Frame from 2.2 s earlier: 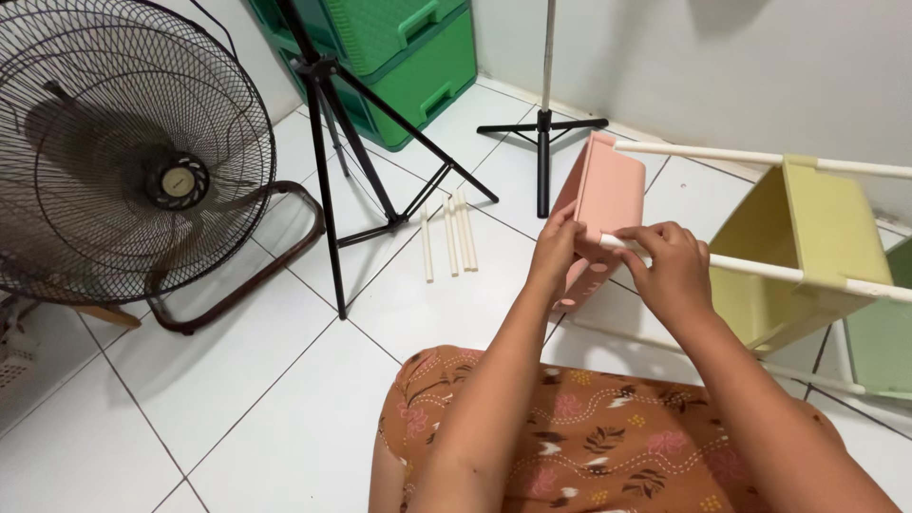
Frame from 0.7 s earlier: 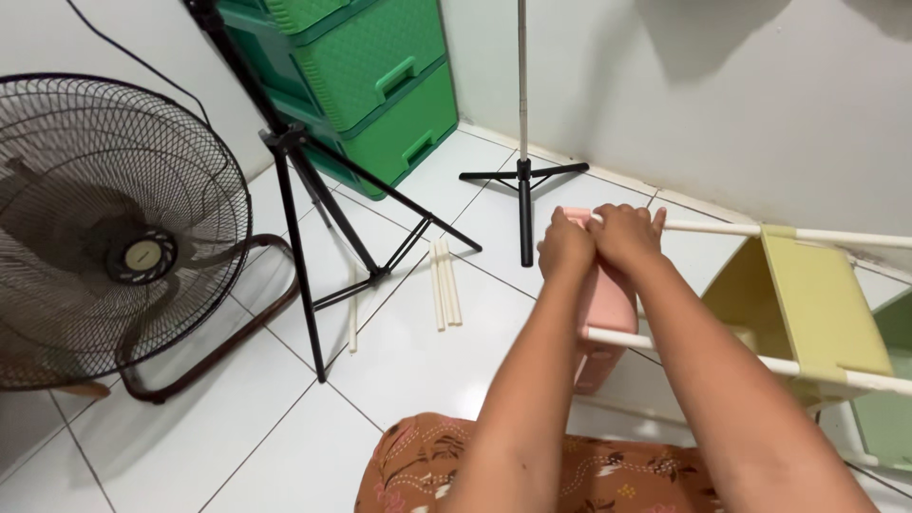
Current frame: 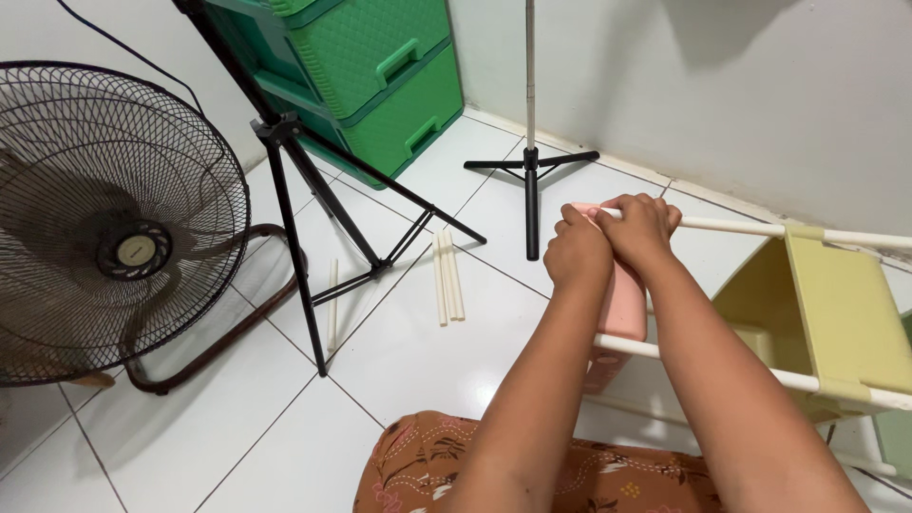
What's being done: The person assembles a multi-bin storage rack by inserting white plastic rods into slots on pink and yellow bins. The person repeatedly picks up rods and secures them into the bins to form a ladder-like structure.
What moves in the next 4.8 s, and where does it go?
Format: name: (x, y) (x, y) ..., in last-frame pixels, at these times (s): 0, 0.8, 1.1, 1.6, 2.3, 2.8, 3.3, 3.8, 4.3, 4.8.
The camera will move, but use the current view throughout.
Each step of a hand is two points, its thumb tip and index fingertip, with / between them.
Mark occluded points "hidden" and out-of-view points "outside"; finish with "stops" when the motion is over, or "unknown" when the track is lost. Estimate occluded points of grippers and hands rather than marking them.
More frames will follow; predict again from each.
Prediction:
left hand: (596, 217)/(567, 213) (595, 215)/(568, 212) (598, 218)/(568, 211) (598, 217)/(567, 211) (602, 218)/(571, 212) (605, 217)/(573, 213) (601, 212)/(579, 209) (599, 222)/(588, 215) (610, 222)/(579, 216) (587, 270)/(572, 255)
right hand: (592, 215)/(606, 212) (592, 213)/(603, 213) (596, 218)/(604, 215) (600, 217)/(604, 210) (606, 218)/(602, 209) (607, 217)/(603, 208) (593, 208)/(602, 210) (596, 209)/(601, 215) (607, 204)/(608, 195) (641, 355)/(661, 337)

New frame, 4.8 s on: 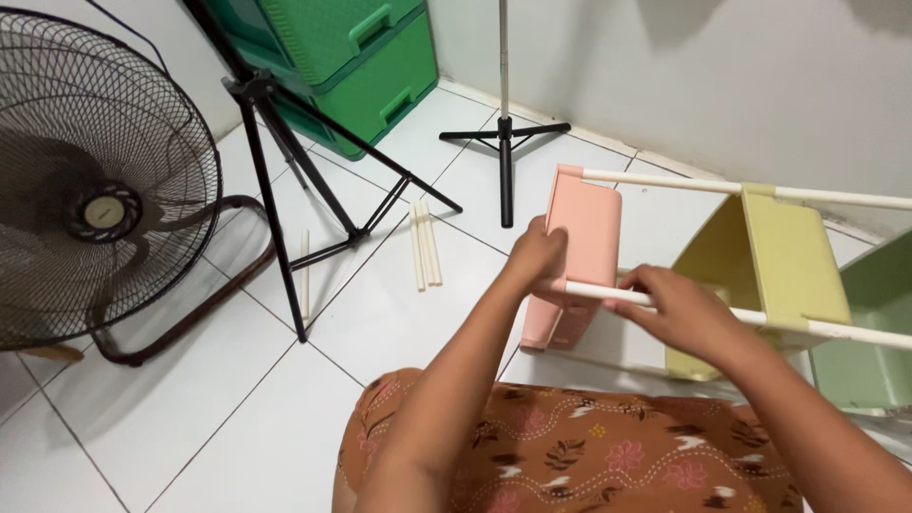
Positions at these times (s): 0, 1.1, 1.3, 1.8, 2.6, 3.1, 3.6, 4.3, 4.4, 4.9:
storage rack with pink, yellow and green bins: (741, 271) (739, 270) (742, 271) (754, 276) (746, 299) (752, 299) (721, 302) (740, 198) (742, 198) (737, 229)
left hand: (560, 232)/(547, 220) (564, 218)/(545, 209) (559, 222)/(547, 215) (548, 217)/(548, 199) (513, 260)/(520, 241) (552, 201)/(539, 195) (562, 208)/(543, 211) (539, 194)/(516, 186) (536, 205)/(515, 186) (517, 196)/(524, 220)
right hand: (609, 303)/(627, 289) (617, 259)/(635, 252) (645, 204)/(659, 181) (681, 193)/(671, 178) (661, 241)/(654, 226) (660, 229)/(670, 231) (696, 240)/(731, 252) (712, 217)/(814, 167) (710, 222)/(816, 172) (692, 253)/(803, 221)

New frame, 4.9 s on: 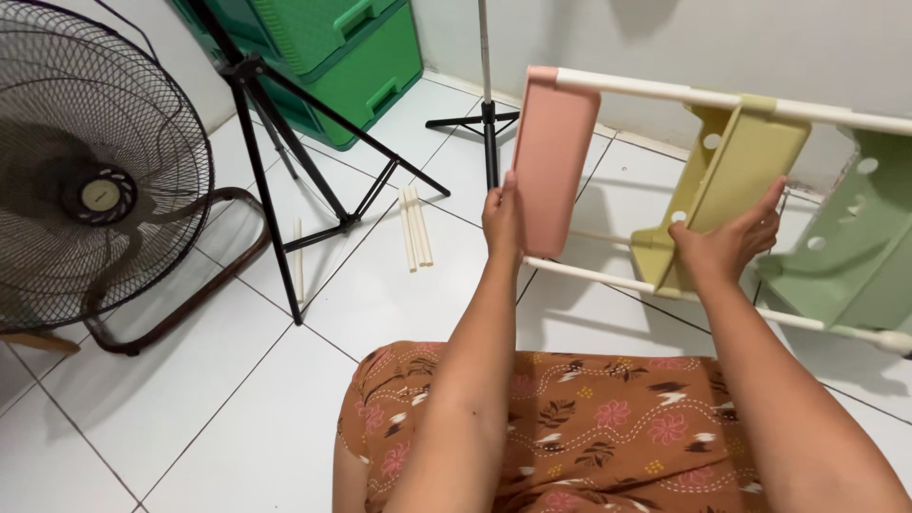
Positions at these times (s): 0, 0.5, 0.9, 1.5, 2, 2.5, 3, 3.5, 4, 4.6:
storage rack with pink, yellow and green bins: (720, 197) (719, 207) (702, 222) (704, 239) stops
left hand: (508, 174)/(516, 199) (504, 232)/(525, 239) (489, 204)/(489, 202) (528, 202)/(513, 205) (529, 203)/(512, 204) (524, 204)/(513, 210) (525, 204)/(514, 210) (525, 204)/(515, 212) (525, 209)/(512, 214) (535, 149)/(513, 128)
right hand: (679, 225)/(782, 186) (585, 207)/(592, 171) (551, 226)/(545, 213) (538, 253)/(539, 238) (538, 249)/(543, 231) (536, 250)/(541, 235) (536, 251)/(543, 236) (543, 256)/(543, 216) (559, 258)/(531, 200) (562, 155)/(557, 130)

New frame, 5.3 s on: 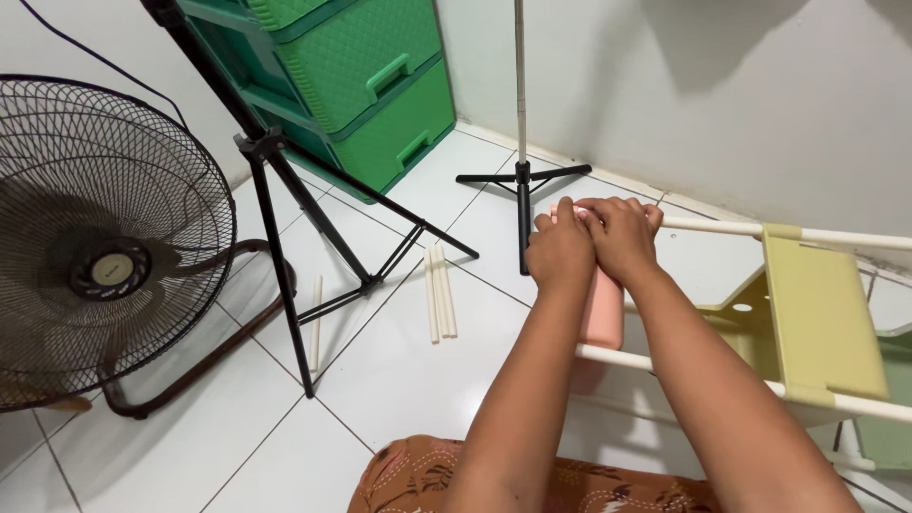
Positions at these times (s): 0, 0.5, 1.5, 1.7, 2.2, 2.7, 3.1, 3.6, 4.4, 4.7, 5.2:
storage rack with pink, yellow and green bins: (770, 328) (770, 329) (768, 327) (767, 328) (764, 329) (758, 335) (751, 331) (767, 314) stops
left hand: (579, 216)/(565, 200) (584, 221)/(565, 201) (582, 218)/(563, 200) (581, 218)/(563, 201) (567, 213)/(542, 196) (574, 219)/(552, 201) (570, 220)/(539, 199) (559, 264)/(555, 270) (565, 273)/(547, 266) (566, 266)/(558, 267) (562, 270)/(564, 272)
right hand: (585, 215)/(579, 212) (593, 211)/(580, 209) (595, 210)/(581, 210) (594, 209)/(583, 206) (675, 226)/(689, 217) (675, 230)/(680, 225) (677, 229)/(674, 206) (630, 353)/(661, 353) (633, 350)/(651, 345) (771, 300)/(814, 280) (810, 313)/(851, 326)

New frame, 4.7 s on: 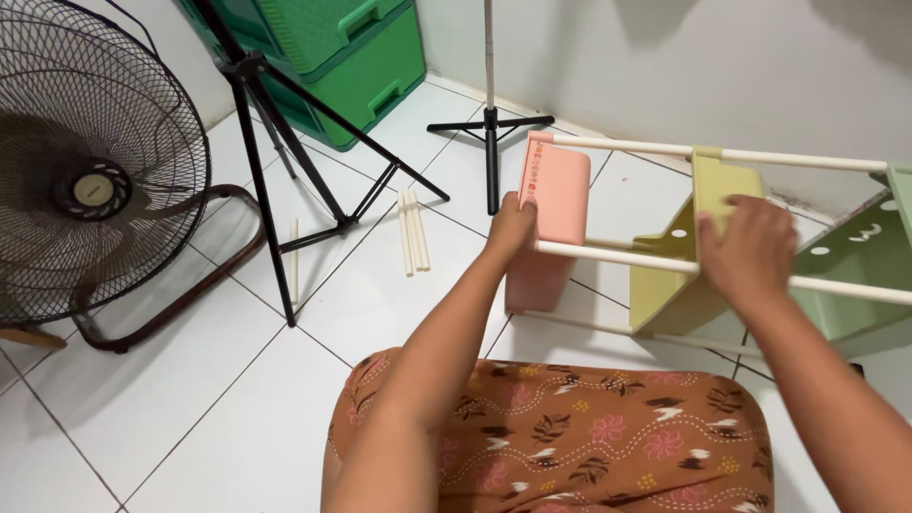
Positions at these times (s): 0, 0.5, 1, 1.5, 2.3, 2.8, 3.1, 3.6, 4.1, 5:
storage rack with pink, yellow and green bins: (705, 254) (705, 250) (712, 250) (591, 279) (591, 279) (591, 279) (591, 279) (591, 279) (751, 249) (769, 242)
white plastic rod: (295, 261) (295, 261) (295, 261) (295, 261) (305, 260) (310, 260) (364, 283) (433, 257) (516, 231) (501, 231)
left hand: (530, 199)/(524, 203) (527, 201)/(529, 206) (540, 201)/(540, 204) (509, 213)/(504, 202) (364, 271)/(357, 260) (342, 289)/(322, 276) (388, 283)/(386, 290) (445, 250)/(449, 249) (530, 222)/(529, 216) (557, 230)/(559, 225)
right hand: (698, 214)/(733, 197) (730, 227)/(764, 241) (737, 218)/(782, 221) (533, 226)/(525, 176) (388, 264)/(380, 234) (389, 277)/(383, 249) (394, 279)/(393, 259) (444, 256)/(434, 222) (566, 241)/(569, 235) (590, 227)/(585, 224)

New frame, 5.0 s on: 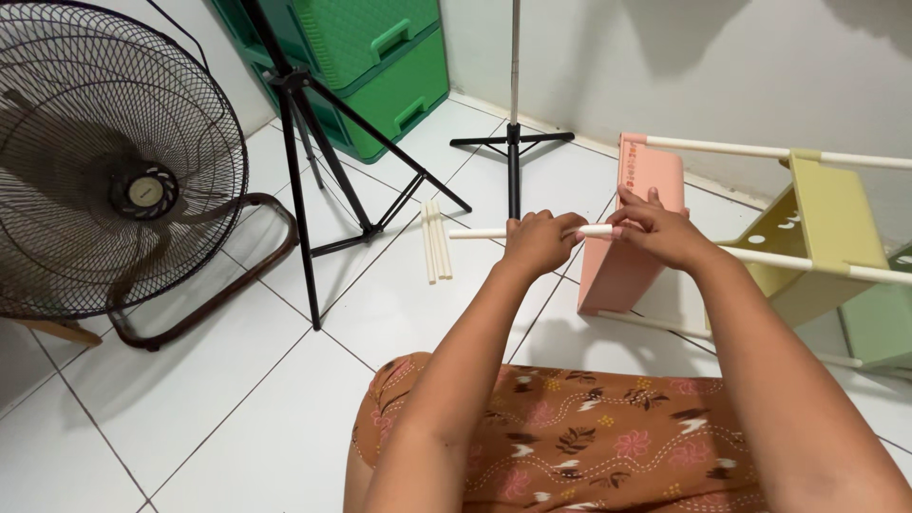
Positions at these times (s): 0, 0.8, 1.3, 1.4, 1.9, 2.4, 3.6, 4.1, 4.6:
left hand: (583, 235)/(583, 230) (586, 237)/(587, 231) (596, 237)/(596, 230) (597, 237)/(600, 229) (599, 242)/(602, 232) (598, 238)/(601, 233) (603, 244)/(592, 238) (609, 244)/(604, 240) (625, 239)/(606, 251)
right hand: (614, 233)/(608, 230) (616, 236)/(611, 231) (614, 236)/(612, 229) (614, 236)/(610, 229) (614, 236)/(612, 226) (616, 233)/(614, 222) (607, 260)/(628, 198) (608, 264)/(627, 200) (624, 254)/(629, 201)

